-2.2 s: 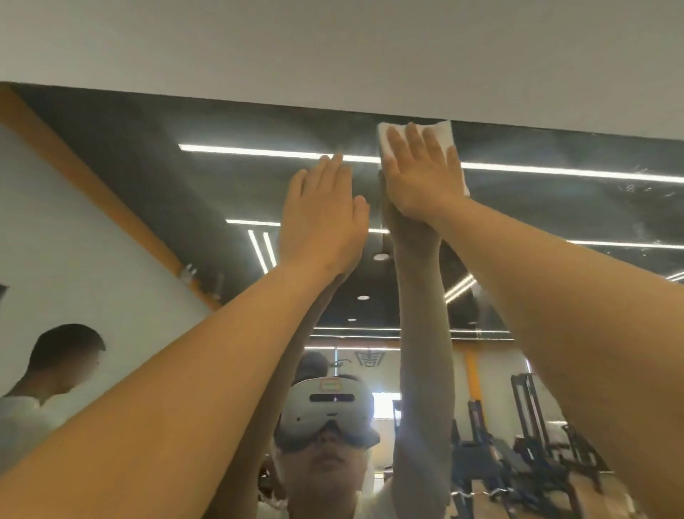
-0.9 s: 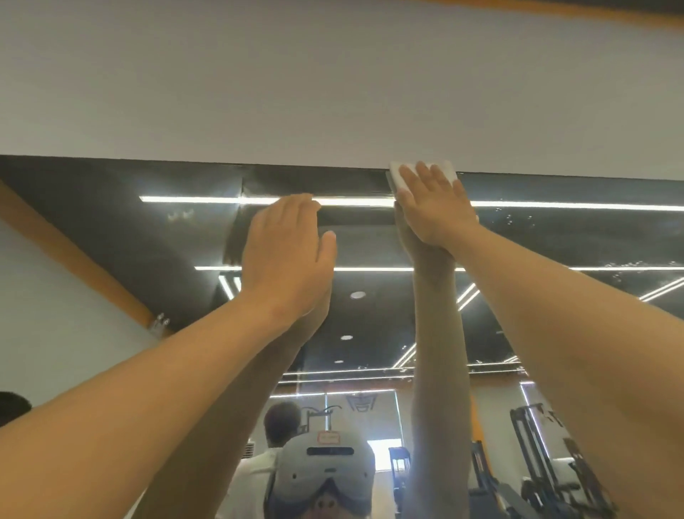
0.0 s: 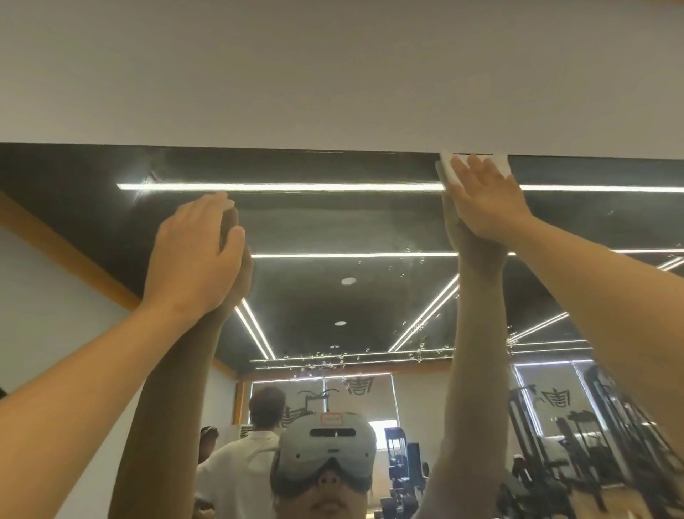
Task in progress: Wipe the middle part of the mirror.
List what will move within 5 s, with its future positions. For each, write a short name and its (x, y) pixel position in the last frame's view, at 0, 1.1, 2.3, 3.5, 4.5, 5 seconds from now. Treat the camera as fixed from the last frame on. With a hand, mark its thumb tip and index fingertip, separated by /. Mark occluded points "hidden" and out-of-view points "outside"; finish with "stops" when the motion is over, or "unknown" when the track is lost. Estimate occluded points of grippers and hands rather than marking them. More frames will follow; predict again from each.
white folded paper towel: (478, 182) (519, 355) (451, 223) (422, 227) (374, 341) (361, 280)
left hand: (235, 226)/(230, 204) (235, 227)/(227, 210) (240, 225)/(229, 222) (242, 226)/(227, 205) (238, 227)/(228, 210) (237, 227)/(228, 219)
right hand: (450, 183)/(454, 158) (489, 365)/(486, 309) (415, 219)/(420, 181) (385, 217)/(383, 186) (329, 353)/(339, 296) (318, 286)/(323, 238)

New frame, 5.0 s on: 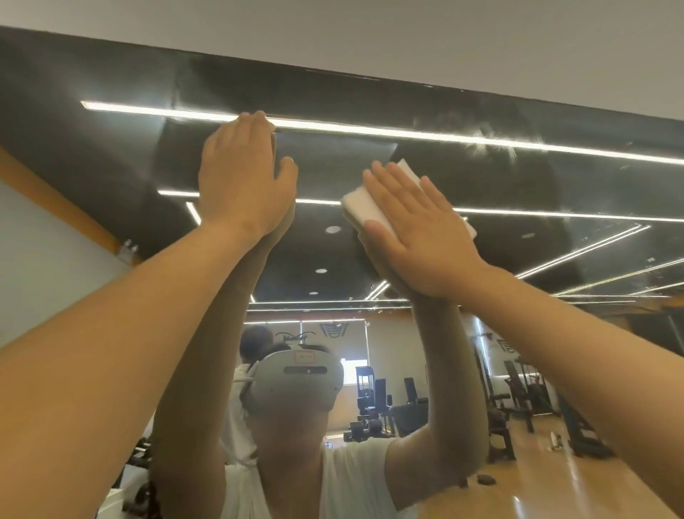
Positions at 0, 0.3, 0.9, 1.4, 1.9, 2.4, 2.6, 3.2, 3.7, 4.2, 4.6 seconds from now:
white folded paper towel: (406, 214) (392, 157) (378, 170) (349, 303) (333, 183) (329, 110) (311, 120) (264, 274) (274, 286) (261, 283) (255, 315)
left hand: (280, 151)/(268, 143) (280, 151)/(268, 136) (268, 161)/(269, 123) (180, 196)/(180, 160) (183, 204)/(180, 163) (181, 201)/(181, 160) (180, 199)/(180, 160) (155, 196)/(173, 160) (300, 301)/(272, 241) (319, 295)/(268, 246) (321, 323)/(276, 258)
right hand: (368, 217)/(367, 171) (356, 145)/(362, 108) (336, 157)/(349, 121) (291, 315)/(307, 256) (295, 182)/(289, 142) (292, 97)/(300, 65) (268, 111)/(271, 75) (205, 302)/(208, 239) (361, 337)/(352, 314) (521, 388)/(513, 349) (542, 394)/(527, 344)

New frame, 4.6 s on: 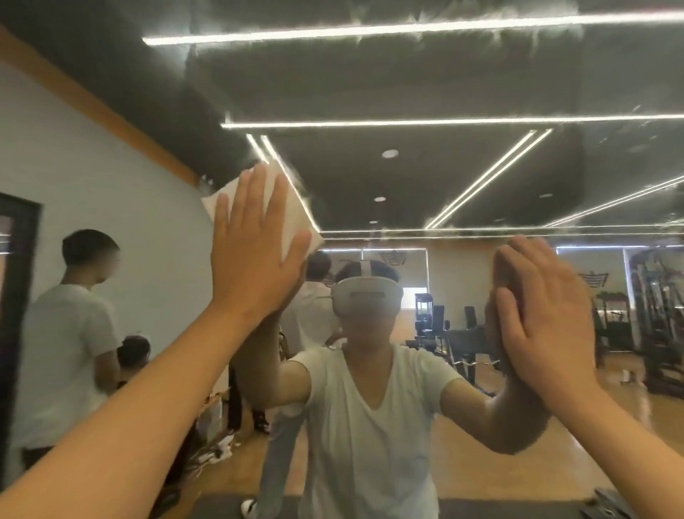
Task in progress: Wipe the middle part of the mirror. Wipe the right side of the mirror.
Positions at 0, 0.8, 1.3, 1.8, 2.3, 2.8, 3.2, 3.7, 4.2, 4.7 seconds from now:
white folded paper towel: (262, 217) (286, 263) (445, 252) (539, 254) (557, 333) (565, 421) (541, 348) (508, 239) (519, 428) (498, 326)
left hand: (310, 223)/(279, 173) (330, 269)/(308, 218) (489, 270)/(475, 213) (597, 271)/(567, 215) (604, 360)/(590, 294) (615, 446)/(585, 374) (575, 367)/(572, 306) (551, 253)/(523, 199) (559, 446)/(536, 378) (535, 335)/(508, 279)
right hand: (502, 286)/(506, 247) (502, 286)/(507, 247) (570, 300)/(564, 253) (644, 319)/(637, 271) (648, 320)/(639, 274) (643, 321)/(642, 273) (651, 321)/(646, 274) (649, 322)/(646, 273) (644, 321)/(647, 273) (645, 320)/(651, 273)

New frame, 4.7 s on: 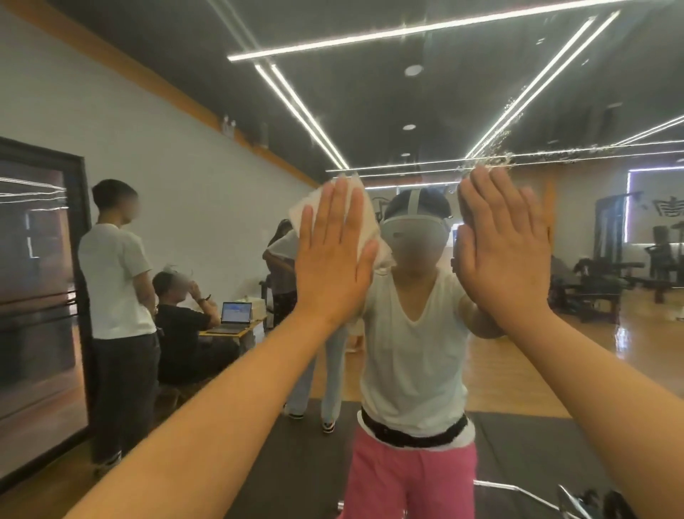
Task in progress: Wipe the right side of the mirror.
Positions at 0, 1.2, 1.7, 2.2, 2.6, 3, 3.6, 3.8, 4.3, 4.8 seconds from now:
white folded paper towel: (339, 229) (311, 306) (279, 160) (269, 299) (264, 335) (248, 232) (228, 253) (223, 309) (202, 176) (193, 266)
left hand: (371, 236)/(351, 188) (344, 312)/(320, 268) (310, 160)/(278, 118) (300, 310)/(277, 264) (294, 346)/(277, 301) (277, 241)/(258, 194) (257, 274)/(240, 226) (252, 330)/(242, 281) (229, 187)/(210, 141) (219, 281)/(200, 237)
right hand: (469, 218)/(478, 172) (471, 218)/(477, 173) (469, 220)/(477, 175) (467, 222)/(474, 178) (338, 339)/(316, 298) (343, 362)/(319, 326) (344, 361)/(324, 326) (344, 375)/(329, 338) stops

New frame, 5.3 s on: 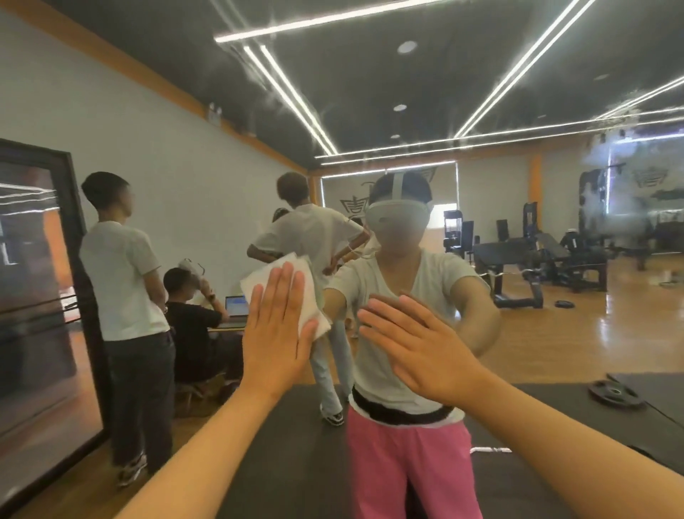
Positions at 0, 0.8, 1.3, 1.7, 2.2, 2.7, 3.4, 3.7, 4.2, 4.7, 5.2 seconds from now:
white folded paper towel: (285, 302) (247, 239) (190, 249) (115, 258) (146, 290) (341, 205) (530, 210) (517, 329) (515, 409) (486, 261) (473, 390)
left hand: (312, 311)/(294, 269) (271, 254)/(250, 212) (214, 257)/(194, 216) (134, 261)/(104, 228) (169, 296)/(152, 260) (370, 224)/(356, 174) (564, 237)/(566, 178) (548, 358)/(546, 306) (534, 435)/(543, 388) (510, 284)/(509, 235) (499, 416)/(499, 367)
right hand: (387, 345)/(363, 317) (381, 340)/(359, 312) (384, 341)/(358, 312) (384, 342)/(356, 313) (384, 342)/(358, 313) (387, 343)/(361, 312) (606, 346)/(583, 300) (577, 342)/(574, 297) (569, 341)/(572, 299) stops

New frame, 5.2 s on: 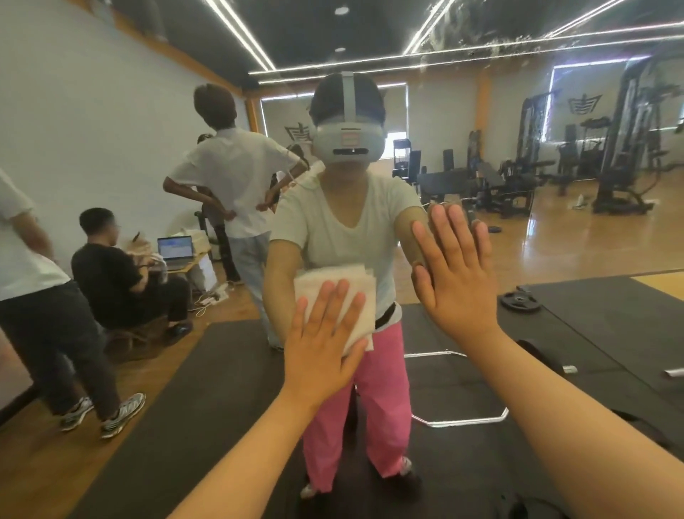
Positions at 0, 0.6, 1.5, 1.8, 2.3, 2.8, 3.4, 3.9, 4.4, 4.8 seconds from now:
white folded paper towel: (335, 309) (310, 209) (336, 339) (314, 265) (297, 207) (310, 351) (252, 154) (315, 320) (234, 248) (207, 217)
left hand: (361, 331)/(357, 285) (349, 226)/(317, 168) (355, 360)/(355, 315) (336, 282)/(329, 230) (333, 224)/(300, 174) (328, 371)/(327, 327) (290, 170)/(252, 114) (328, 344)/(338, 303) (254, 265)/(252, 218) (236, 241)/(219, 185)
right hand: (421, 257)/(424, 215) (422, 259)/(424, 216) (424, 257)/(425, 216) (423, 258)/(425, 217) (424, 257)/(427, 217) (426, 258)/(428, 218) (427, 258)/(429, 219) (425, 261)/(428, 219) (345, 361)/(319, 325) (309, 338)/(279, 308)

